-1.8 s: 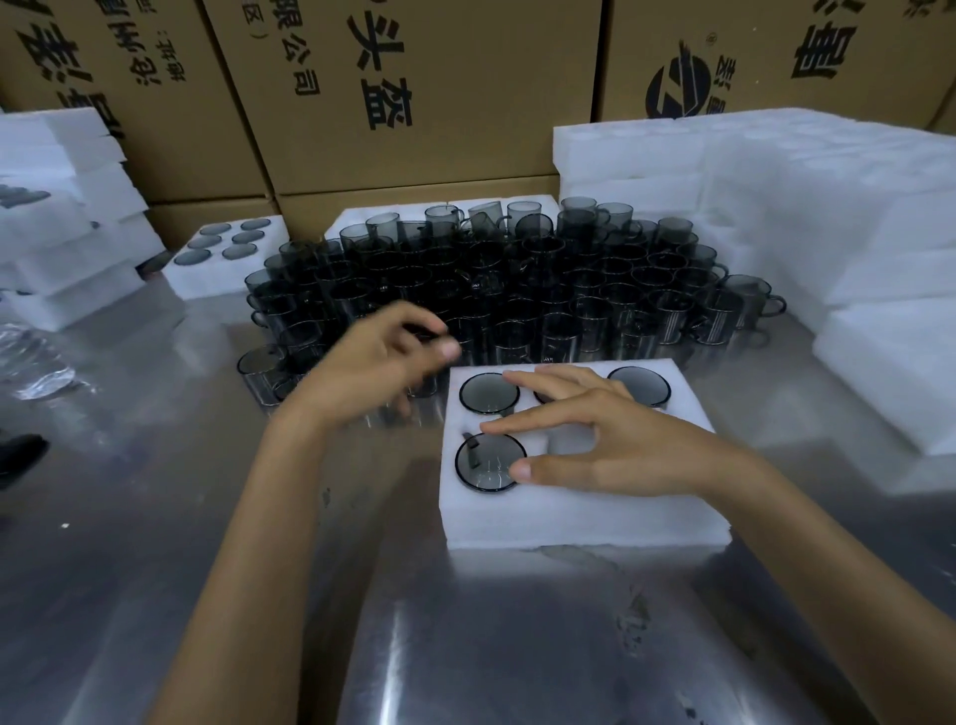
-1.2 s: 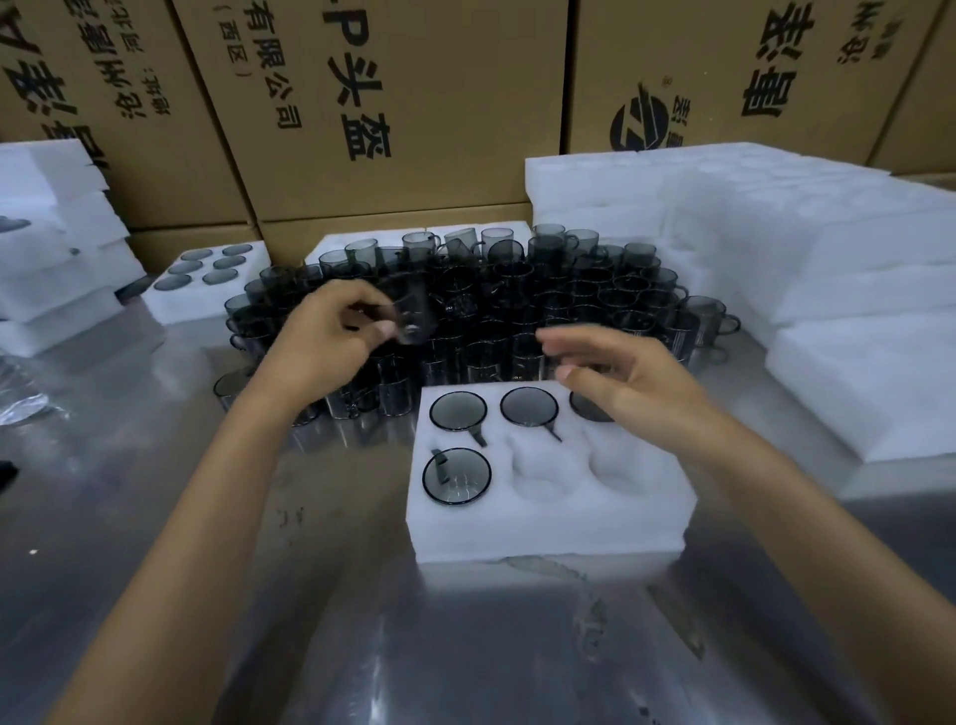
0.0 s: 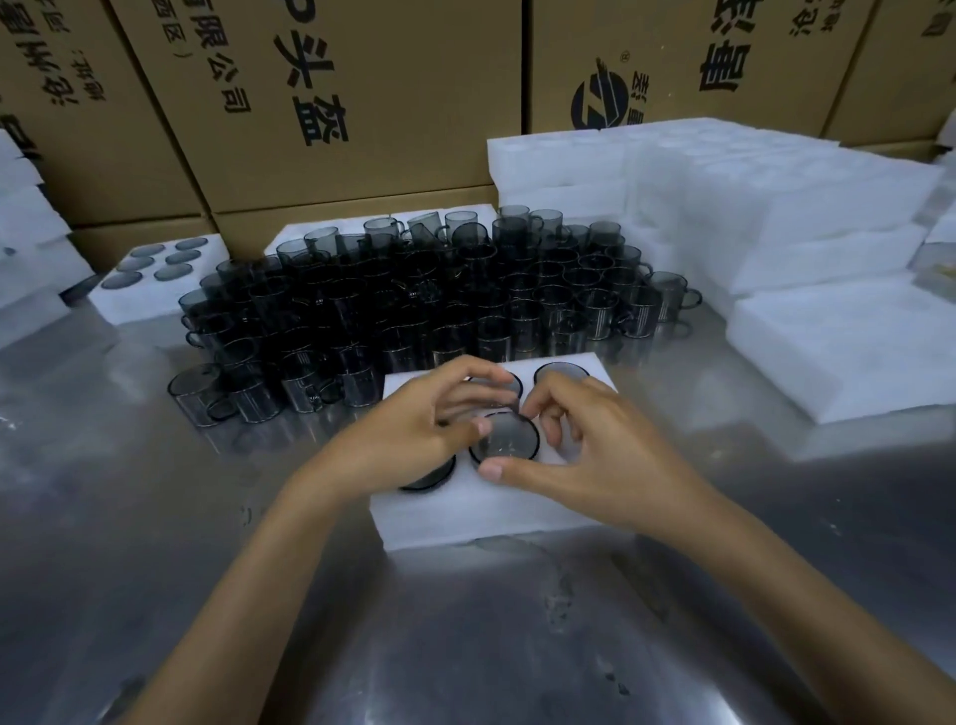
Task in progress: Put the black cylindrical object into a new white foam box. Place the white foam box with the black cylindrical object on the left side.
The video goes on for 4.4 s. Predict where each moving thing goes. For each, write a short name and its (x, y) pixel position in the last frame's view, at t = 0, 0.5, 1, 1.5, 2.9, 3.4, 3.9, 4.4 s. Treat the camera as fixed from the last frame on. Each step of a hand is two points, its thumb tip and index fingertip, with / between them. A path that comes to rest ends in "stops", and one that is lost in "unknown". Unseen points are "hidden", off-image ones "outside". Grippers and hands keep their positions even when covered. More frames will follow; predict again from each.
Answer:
white foam tray: (493, 486) (493, 486) (493, 486) (493, 486) (532, 459) (511, 264) (167, 189) (152, 245)
smoky glass mug: (427, 472) (427, 472) (427, 472) (427, 472) hidden (421, 259) (198, 185) (177, 239)
smoky glass mug: (505, 441) (511, 455) (511, 455) (511, 455) (511, 455) (520, 252) (203, 160) (180, 222)
smoky glass mug: (597, 314) (589, 319) (584, 309) (594, 422) (599, 435) (614, 245) (206, 141) (182, 207)
left hand: (491, 420)/(512, 385) (480, 352)/(496, 346) (538, 334)/(541, 267) (574, 449)/(578, 388) (541, 401)/(560, 359) (407, 248)/(423, 251) (192, 175)/(170, 211) (165, 240)/(167, 265)
right hand: (489, 465)/(531, 426) (605, 329)/(571, 314) (605, 345)/(604, 333) (614, 449)/(614, 424) (621, 416)/(631, 401) (632, 228)/(640, 226) (509, 227)/(497, 225) (509, 224)/(491, 222)

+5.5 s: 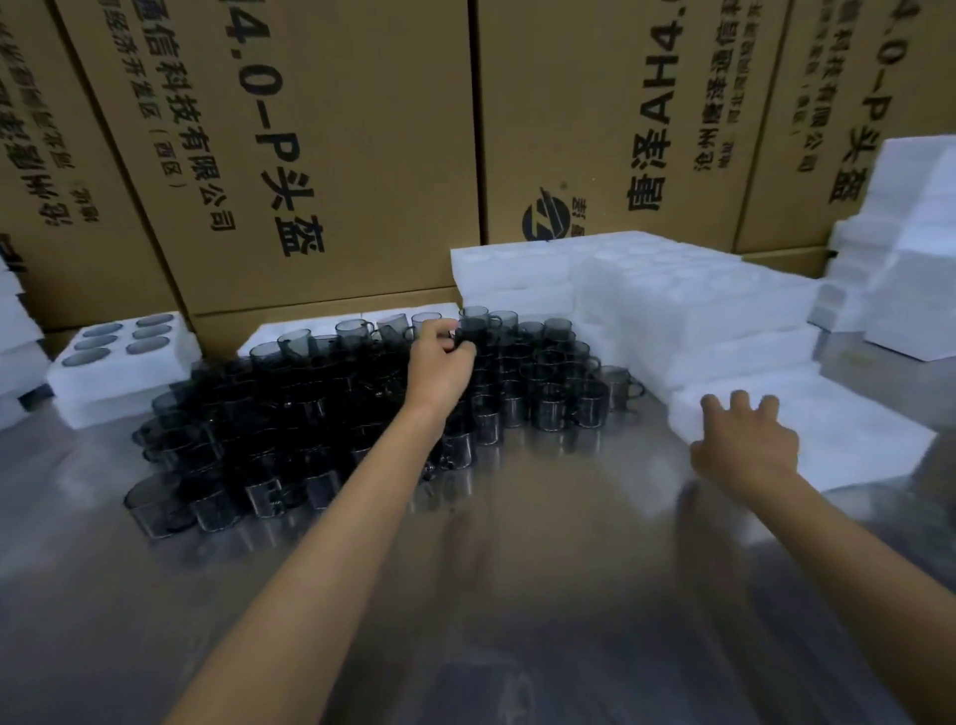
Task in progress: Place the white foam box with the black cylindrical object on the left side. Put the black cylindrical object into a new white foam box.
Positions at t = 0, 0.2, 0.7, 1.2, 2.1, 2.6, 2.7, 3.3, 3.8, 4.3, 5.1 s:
white foam tray: (814, 429) (816, 447) (561, 559) (479, 552) (484, 560) stops
smoky glass mug: hidden hidden hidden (405, 450) (382, 473) (379, 485) (383, 489) (390, 500) (398, 498) stops
smoky glass mug: hidden hidden hidden hidden hidden hidden (474, 422) (479, 429) (460, 410) (463, 476) (468, 487)
left hand: (465, 346)/(458, 325) (518, 387)/(535, 377) (460, 434)/(474, 425) (411, 460)/(419, 453) (398, 489)/(403, 438) (407, 521)/(388, 462) (409, 519)/(390, 474) (392, 475)/(402, 480) (422, 440)/(423, 382) (466, 493)/(457, 428) (461, 487)/(468, 451)
right hand: (699, 439)/(713, 414) (674, 449)/(692, 435) (411, 521)/(420, 495) (413, 463)/(416, 467) (405, 461)/(403, 428) (412, 474)/(390, 448) (410, 481)/(390, 458) (475, 429)/(455, 421) (483, 425)/(474, 415) (490, 476)/(461, 456) (501, 422)/(490, 405)

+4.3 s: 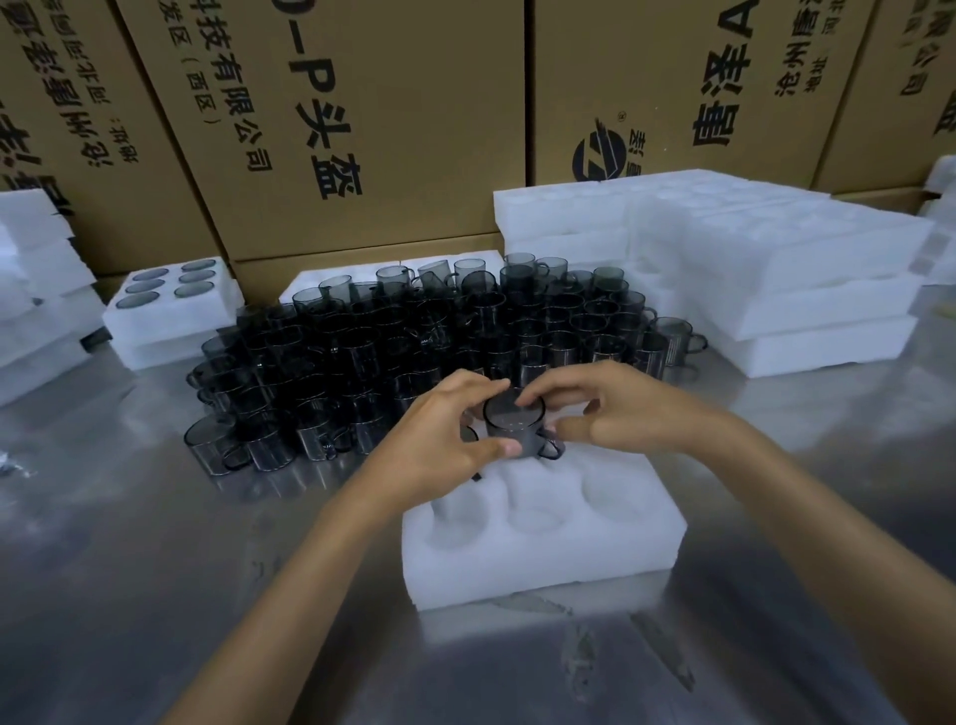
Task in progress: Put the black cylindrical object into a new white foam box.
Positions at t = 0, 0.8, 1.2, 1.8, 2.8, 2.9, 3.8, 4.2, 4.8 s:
smoky glass mug: hidden (567, 363) (559, 369) (593, 392) (587, 426) stops
smoky glass mug: hidden hidden hidden hidden (611, 356) (611, 356) (618, 360) (633, 473) (631, 496)
left hand: (521, 442)/(510, 376) (514, 436)/(519, 400) (504, 413)/(513, 381) (610, 434)/(595, 340) (606, 430)/(566, 409) (604, 431)/(565, 412) (555, 359)/(550, 328) (594, 428)/(611, 416) (596, 460)/(598, 420)
right hand: (546, 426)/(516, 404) (554, 372)/(542, 353) (550, 388)/(563, 379) (617, 398)/(597, 374) (602, 419)/(583, 395) (609, 391)/(601, 370) (630, 381)/(622, 371) (634, 488)/(631, 492) (610, 497)/(626, 512)

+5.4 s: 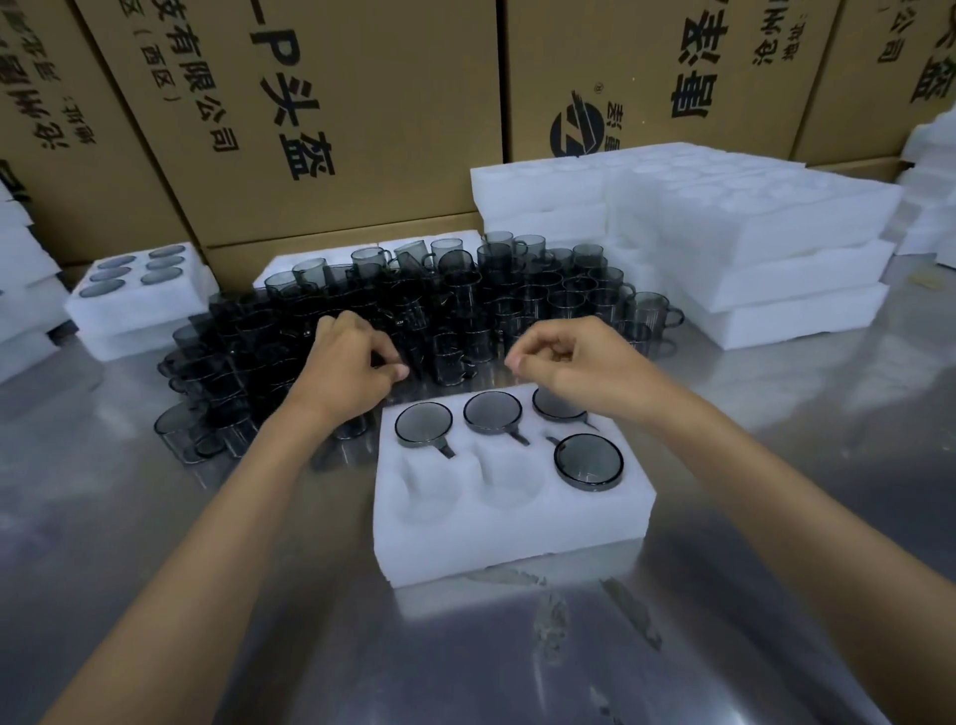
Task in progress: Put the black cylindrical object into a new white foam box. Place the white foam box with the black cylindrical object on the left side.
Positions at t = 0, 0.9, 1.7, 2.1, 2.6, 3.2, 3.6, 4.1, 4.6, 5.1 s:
white foam tray: (511, 484) (511, 484) (511, 484) (511, 484) (511, 484) (511, 484) (511, 484) (511, 484) (474, 357) (202, 208)
smoky glass mug: (423, 423) (423, 423) (423, 423) (423, 423) (423, 423) (423, 423) (423, 423) (423, 423) (371, 293) (134, 204)
smoky glass mug: (491, 411) (491, 411) (491, 411) (491, 411) (491, 411) (491, 411) (491, 411) (491, 411) (458, 290) (170, 179)
smoky glass mug: (559, 404) (559, 404) (559, 404) (559, 404) (559, 404) (559, 404) (559, 404) (559, 404) (528, 288) (195, 159)
smoky glass mug: (589, 460) (589, 460) (589, 460) (589, 460) (589, 460) (589, 460) (589, 460) (589, 460) (546, 339) (237, 150)
smoky glass mug: (394, 371) (499, 462) (506, 476) (506, 476) (506, 476) (506, 476) (506, 476) (506, 476) (473, 344) (225, 174)
smoky glass mug: hidden (335, 415) (335, 415) (339, 410) (397, 404) (412, 477) (415, 490) (426, 491) (380, 353) (202, 207)
left hand: (404, 367)/(400, 368) (479, 439)/(484, 423) (491, 461)/(494, 457) (342, 413)/(338, 385) (372, 417)/(384, 408) (384, 467)/(398, 437) (396, 487)/(400, 439) (397, 482)/(393, 490) (345, 350)/(350, 336) (190, 198)/(132, 253)
right hand: (509, 359)/(505, 364) (497, 507)/(466, 421) (506, 495)/(470, 426) (509, 382)/(490, 394) (428, 412)/(418, 337) (394, 514)/(386, 430) (430, 490)/(426, 429) (584, 410)/(625, 432) (629, 339)/(587, 363) (471, 359)/(456, 386)

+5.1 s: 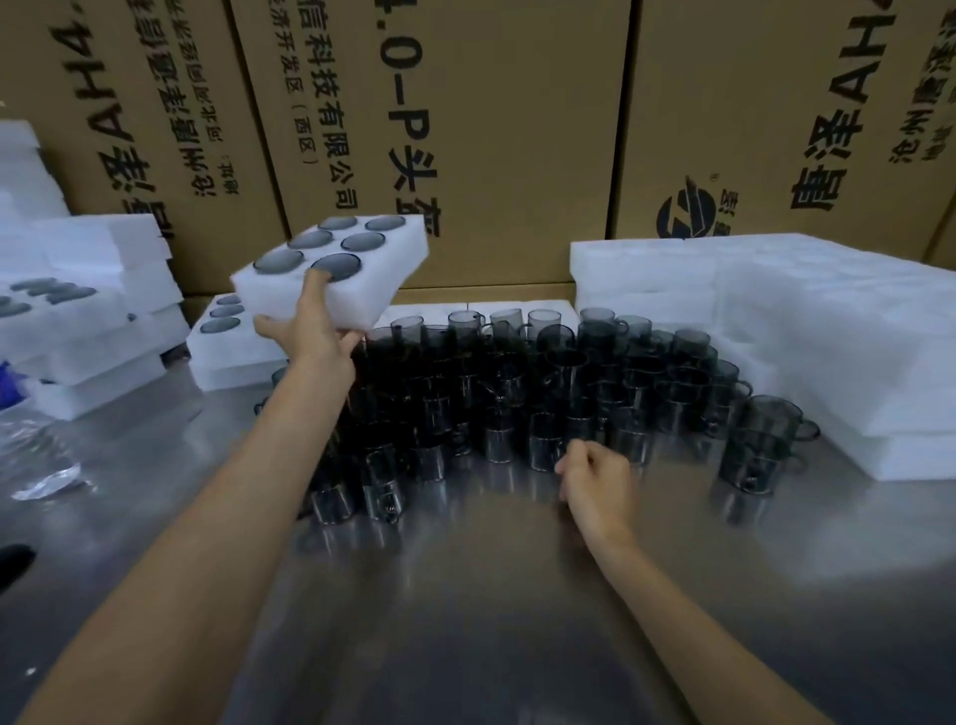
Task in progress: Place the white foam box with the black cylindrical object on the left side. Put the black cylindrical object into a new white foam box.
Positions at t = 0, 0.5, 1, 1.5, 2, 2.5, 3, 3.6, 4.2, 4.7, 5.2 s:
white foam tray: (335, 269) (259, 289) stops
white foam tray: (889, 317) (889, 317) (889, 317) (889, 317) (948, 328) outside (602, 566) (642, 569) (658, 618) stops
smoky glass mug: (278, 262) (221, 278) (221, 283) stops
smoky glass mug: (311, 239) (245, 268) stops
smoky glass mug: (338, 224) (262, 259) stops
smoky glass mug: (384, 223) (304, 260) stops
smoky glass mug: (363, 241) (288, 269) stops
smoky glass mug: (335, 268) (270, 280) (271, 283) stops
smoky glass mug: (751, 460) (751, 460) (751, 460) (751, 460) (751, 460) (751, 460) (751, 460) (740, 410) (541, 500) (551, 505) (552, 515)
left hand: (332, 262)/(264, 304) (281, 283)/(217, 303) (310, 312)/(277, 300) (584, 414)/(587, 375) (651, 488)/(664, 464) (642, 465)/(654, 460) (545, 507)/(552, 497) (531, 478)/(539, 471) (544, 463)/(544, 444) (532, 465)/(555, 457) (536, 474)/(562, 467)
right hand: (576, 449)/(557, 477) (563, 439)/(546, 462) (569, 441)/(551, 471) (680, 437)/(663, 451) (894, 347)/(908, 310) (841, 360)/(871, 346) (587, 517)/(610, 536) (765, 426)/(738, 408) (544, 517)/(548, 496) (558, 522)/(546, 475) (563, 555)/(545, 497)

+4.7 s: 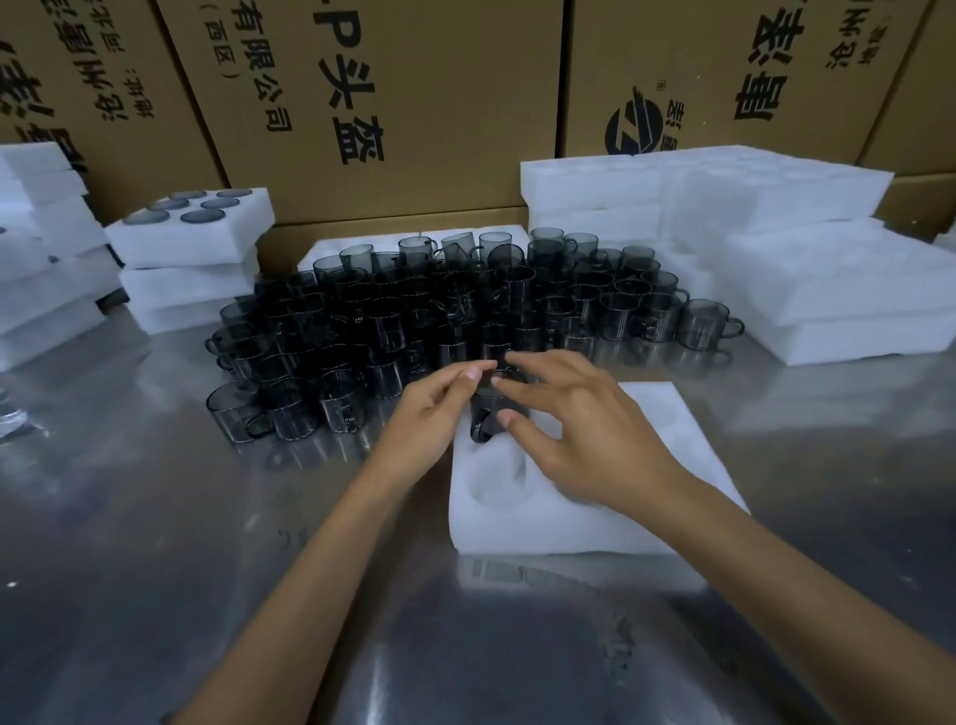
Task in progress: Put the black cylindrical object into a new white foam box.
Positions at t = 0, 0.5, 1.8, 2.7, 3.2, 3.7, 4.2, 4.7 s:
smoky glass mug: (497, 401) (499, 409) (519, 413) stops
smoky glass mug: hidden (574, 344) (584, 389) (573, 397) (566, 409) stops
smoky glass mug: hidden hidden hidden (509, 350) (509, 350) (503, 355) (645, 375) (642, 411)
left hand: (479, 366)/(501, 359) (484, 376)/(509, 369) (544, 382)/(551, 338) (553, 399)/(562, 381) (548, 417)/(555, 411) (543, 416)/(553, 412) (549, 397)/(559, 391) (571, 412)/(632, 375)
right hand: (504, 412)/(493, 375) (509, 440)/(493, 395) (597, 424)/(562, 342) (566, 424)/(581, 406) (574, 430)/(552, 408) (525, 361)/(504, 362) (646, 392)/(642, 372) (636, 422)/(632, 375)

